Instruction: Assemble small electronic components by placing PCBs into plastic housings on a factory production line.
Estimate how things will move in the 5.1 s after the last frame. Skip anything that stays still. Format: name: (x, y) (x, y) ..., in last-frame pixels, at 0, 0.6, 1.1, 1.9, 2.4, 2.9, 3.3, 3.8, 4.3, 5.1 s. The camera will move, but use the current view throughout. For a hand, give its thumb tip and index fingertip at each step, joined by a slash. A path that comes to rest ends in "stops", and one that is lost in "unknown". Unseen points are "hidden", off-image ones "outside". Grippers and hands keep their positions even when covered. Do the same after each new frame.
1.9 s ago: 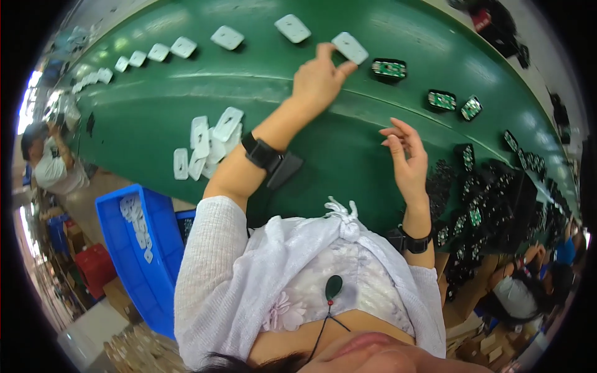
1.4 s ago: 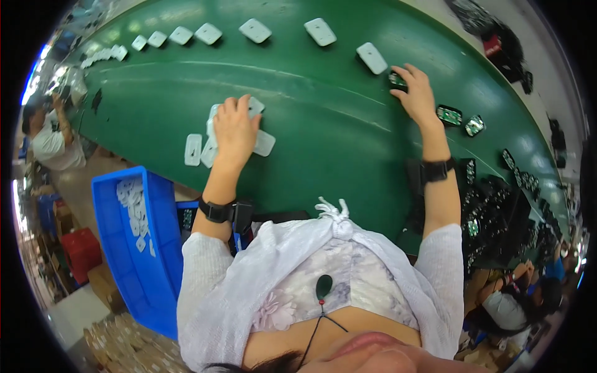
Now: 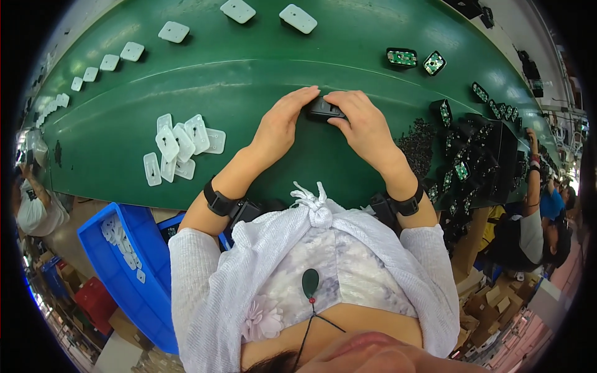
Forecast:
black housing with circuit board: (325, 109) (323, 109) (340, 84) (335, 35) (310, 32) stops
white plastic cover: hidden hidden (346, 94) (337, 31) (312, 27) stops
black housing with circuit board: hidden hidden hidden hidden hidden hidden (416, 93) (372, 109) (336, 88) (301, 94)
white plastic cover: (197, 133) (197, 133) (197, 133) (197, 133) (201, 133) (253, 108) (283, 107) (294, 103) (307, 97) (315, 90)
white plastic cover: (183, 143) (183, 143) (183, 143) (183, 143) (183, 137) (272, 120) (297, 128) (300, 125) (293, 141) (293, 141)
left hand: (296, 108)/(314, 89) (298, 121)/(320, 98) (330, 107)/(323, 85) (279, 135)/(273, 109) (227, 147)/(209, 118) (270, 139)/(272, 112) (288, 138)/(295, 112) (285, 122)/(285, 95) (292, 135)/(295, 94) (271, 117)/(295, 92)
right hand: (334, 118)/(330, 98) (333, 120)/(327, 99) (351, 90)/(353, 70) (341, 28)/(339, 22) (396, 46)/(402, 35) (411, 90)/(425, 65) (400, 93)/(409, 71) (372, 120)/(377, 100) (344, 103)/(345, 78) (319, 108)/(307, 87)

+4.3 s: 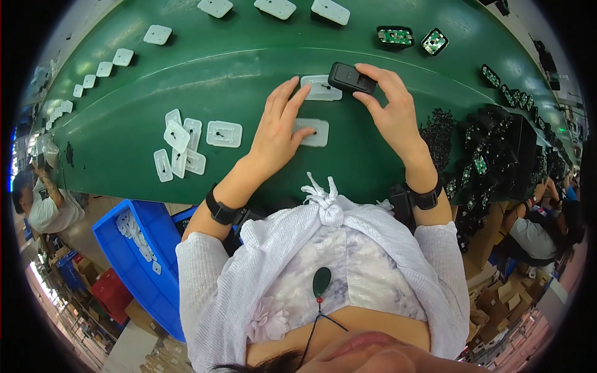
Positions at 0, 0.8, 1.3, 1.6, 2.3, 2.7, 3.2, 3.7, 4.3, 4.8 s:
black housing with circuit board: (352, 79) (315, 87) (324, 67) (343, 22) (352, 13) (325, 12) stops
white plastic cover: (321, 88) (329, 81) (334, 76) (350, 31) (354, 8) (328, 6) stops
black housing with circuit board: (395, 36) (395, 36) (395, 36) (395, 36) (395, 36) (371, 33) (382, 87) (341, 100) (333, 99) (333, 74)
white plastic cover: (311, 132) (311, 132) (311, 132) (311, 132) (308, 139) (325, 113) (338, 101) (331, 105) (338, 95) (345, 85)
left hand: (307, 126)/(308, 85) (284, 109)/(308, 82) (320, 91)/(316, 83) (336, 84)/(329, 68) (301, 161)/(306, 127) (320, 132)/(325, 100) (334, 118)/(340, 89) (306, 117)/(319, 87) (319, 128)/(330, 98) (337, 108)/(332, 101)
right hand: (360, 93)/(361, 67) (334, 99)/(320, 77) (333, 84)/(332, 53) (350, 40)/(355, 15) (365, 11)/outside (376, 44)/(373, 23) (402, 71)/(410, 63) (360, 110)/(350, 86) (352, 109)/(342, 87) (349, 83)/(343, 59)

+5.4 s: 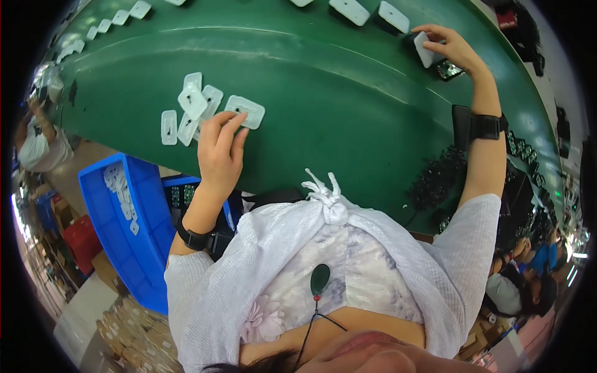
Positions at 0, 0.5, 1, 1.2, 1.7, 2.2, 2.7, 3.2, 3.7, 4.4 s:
black housing with circuit board: (419, 48) (406, 47) stops
white plastic cover: (426, 49) (411, 44) stops
black housing with circuit board: (450, 69) (450, 69) (452, 87) (438, 98) (407, 152) (403, 145) (365, 130) (358, 121) (370, 113) (430, 74)
white plastic cover: (244, 112) (253, 106) (304, 102) (359, 118) (360, 120) (359, 121) (350, 120) (364, 108) (378, 97) (425, 83)
left hand: (245, 130)/(244, 114) (263, 135)/(270, 109) (300, 118)/(303, 89) (350, 133)/(369, 109) (344, 132)/(363, 108) (338, 130)/(363, 105) (327, 120)/(348, 96) (319, 130)/(351, 112) (346, 120)/(351, 94) (315, 103)/(308, 77)
right hand: (425, 45)/(412, 31) (433, 39)/(432, 25) (438, 86)/(447, 67) (421, 92)/(439, 73) (410, 152)/(407, 125) (412, 150)/(408, 128) (380, 136)/(372, 113) (378, 138)/(360, 116) (381, 104)/(378, 84) (429, 78)/(437, 59)

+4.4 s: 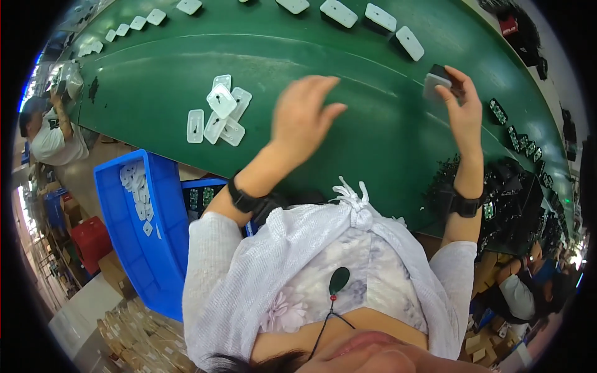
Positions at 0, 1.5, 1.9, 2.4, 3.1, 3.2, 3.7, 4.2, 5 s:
black housing with circuit board: (439, 78) (422, 60) stops
white plastic cover: (436, 89) (427, 55) stops
black housing with circuit board: hidden (467, 81) (406, 105) (377, 120) (373, 124) (377, 118) (428, 83) (448, 72) (429, 63)
white plastic cover: (221, 101) (359, 122) (365, 119) (368, 120) (403, 103) (407, 101) (430, 91) (456, 73) (435, 59)
left hand: (339, 106)/(334, 81) (339, 128)/(361, 105) (345, 123)/(368, 104) (346, 118)/(372, 99) (356, 131)/(371, 106) (361, 120)/(370, 96) (355, 122)/(360, 105) (268, 110)/(260, 94) (214, 82)/(205, 60)
right hand: (439, 85)/(445, 67) (468, 91)/(474, 79) (415, 109)/(424, 96) (393, 138)/(392, 115) (387, 132)/(385, 109) (388, 122)/(388, 100) (438, 96)/(441, 72) (454, 67)/(450, 60) (510, 176)/(519, 171)

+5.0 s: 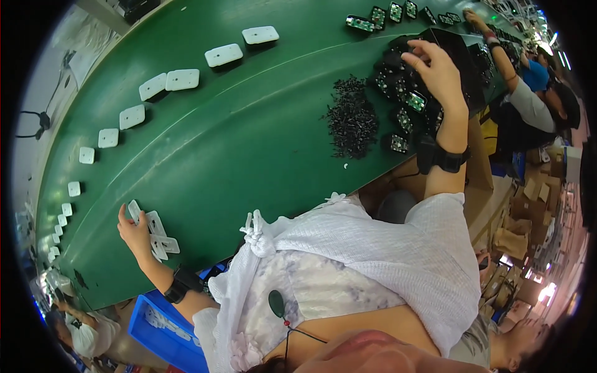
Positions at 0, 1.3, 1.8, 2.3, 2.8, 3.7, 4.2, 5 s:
black housing with circuit board: hidden (287, 125) (253, 145) (242, 162) (249, 158) (262, 43) (251, 50) (251, 50)
white plastic cover: (135, 212) (257, 160) (250, 157) hidden hidden (269, 41) (250, 44) (250, 44)
white plastic cover: (155, 224) (155, 224) (155, 224) (155, 224) (155, 224) (155, 224) (156, 217) (232, 157)
left hand: (140, 212)/(121, 203) (260, 165)/(283, 149) (249, 160)/(252, 140) (231, 168)/(246, 143) (240, 173)/(248, 146) (240, 173)/(237, 159) (164, 211)/(144, 207) (243, 165)/(237, 141)
right hand: (407, 56)/(412, 42) (316, 124)/(301, 103) (286, 144)/(278, 120) (273, 162)/(255, 143) (276, 162)/(258, 146) (288, 33)/(279, 21) (314, 12)/outside (290, 72)/(289, 56)

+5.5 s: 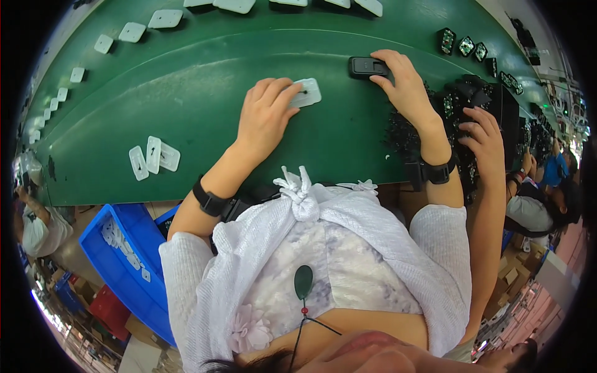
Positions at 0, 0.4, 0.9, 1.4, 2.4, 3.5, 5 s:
black housing with circuit board: (368, 67) (302, 93) (303, 96) (313, 70) (385, 20) (373, 10) (373, 10)
white plastic cover: (303, 92) (288, 98) (305, 90) (321, 82) (389, 14) (379, 5) (379, 5)
black housing with circuit board: hidden hidden hidden hidden hidden (346, 78) (289, 90)
white plastic cover: (153, 155) (153, 155) (153, 155) (153, 155) (147, 157) (292, 86) hidden
left hand: (293, 109)/(300, 85) (267, 106)/(276, 77) (277, 121)/(291, 92) (305, 101)/(299, 90) (153, 158)/(134, 144) (279, 105)/(284, 77) (272, 110)/(279, 82)
right hand: (374, 76)/(375, 53) (317, 99)/(305, 78) (313, 104)/(299, 86) (322, 82)/(320, 55) (387, 12)/(380, 5) (352, 89)/(353, 65) (304, 95)/(290, 76)

